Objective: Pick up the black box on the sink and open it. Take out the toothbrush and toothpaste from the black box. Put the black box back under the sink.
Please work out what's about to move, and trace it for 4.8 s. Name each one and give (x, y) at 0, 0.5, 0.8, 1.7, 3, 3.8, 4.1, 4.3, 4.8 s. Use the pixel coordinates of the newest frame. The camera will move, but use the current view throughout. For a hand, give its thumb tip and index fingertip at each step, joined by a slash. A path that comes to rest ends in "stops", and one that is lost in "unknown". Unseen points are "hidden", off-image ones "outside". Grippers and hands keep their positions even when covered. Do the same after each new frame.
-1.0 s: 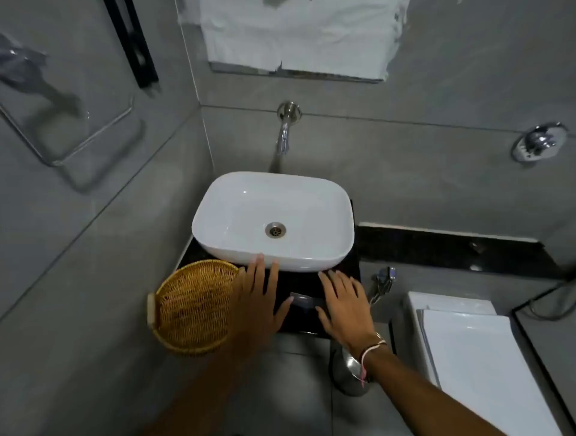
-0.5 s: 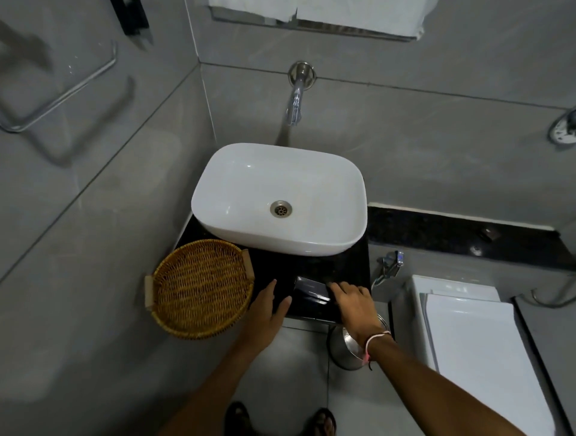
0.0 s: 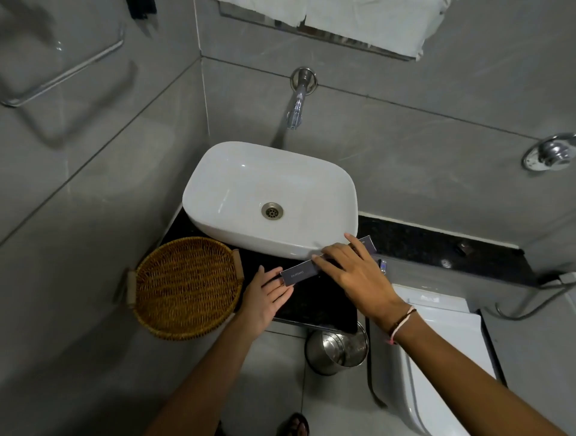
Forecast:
long black box: (326, 261) (316, 268) (322, 262) (336, 256) (378, 359) (349, 355) (346, 353) (337, 346) (337, 346)
white toothbrush: hidden hidden hidden hidden (333, 301) (373, 275) (372, 268) (375, 270) (374, 282)
small toothpaste tube: hidden hidden hidden (274, 293) (318, 304) (366, 279) (364, 273) (368, 275) (365, 286)
left hand: (264, 268)/(282, 271) (286, 281)/(290, 271) (284, 280)/(289, 270) (270, 292)/(276, 280) (313, 303)/(318, 299) (369, 275)/(360, 273) (365, 271)/(360, 268) (370, 272)/(365, 269) (367, 283)/(362, 279)
right hand: (337, 274)/(318, 251) (332, 272)/(314, 249) (333, 250)/(351, 234) (348, 243)/(375, 222) (381, 393)/(391, 399) (367, 351)/(369, 355) (366, 357)/(365, 352) (359, 362)/(370, 335) (386, 324)/(401, 294)

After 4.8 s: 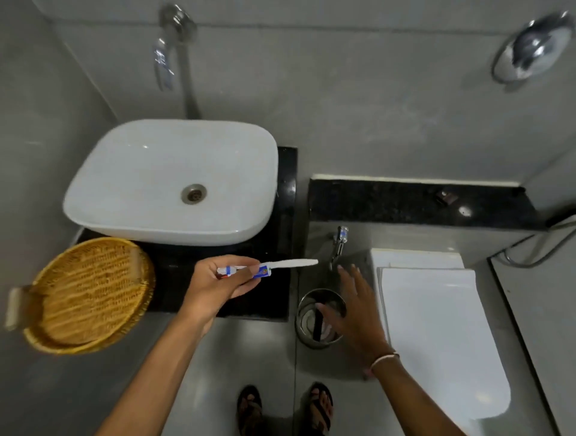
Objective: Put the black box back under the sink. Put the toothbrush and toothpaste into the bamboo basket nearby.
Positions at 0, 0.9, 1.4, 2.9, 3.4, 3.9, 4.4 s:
white toothbrush: (270, 265) (92, 284) (78, 273) (94, 263) (94, 265) (94, 266) (86, 273)
small toothpaste tube: (257, 271) outside (22, 288) (74, 285) (76, 284) (76, 289) (71, 297)
left hand: (256, 268)/(258, 263) (3, 304)/outside (33, 292)/(20, 286) (68, 276)/(71, 282) (65, 276)/(71, 280) (68, 277)/(71, 287) (85, 308)/(61, 284)
right hand: (318, 305)/(340, 268) (106, 315)/(113, 310) (82, 299)/(95, 296) (102, 280)/(104, 279) (101, 282)/(108, 279) (102, 283)/(109, 279) (83, 280)/(93, 255)

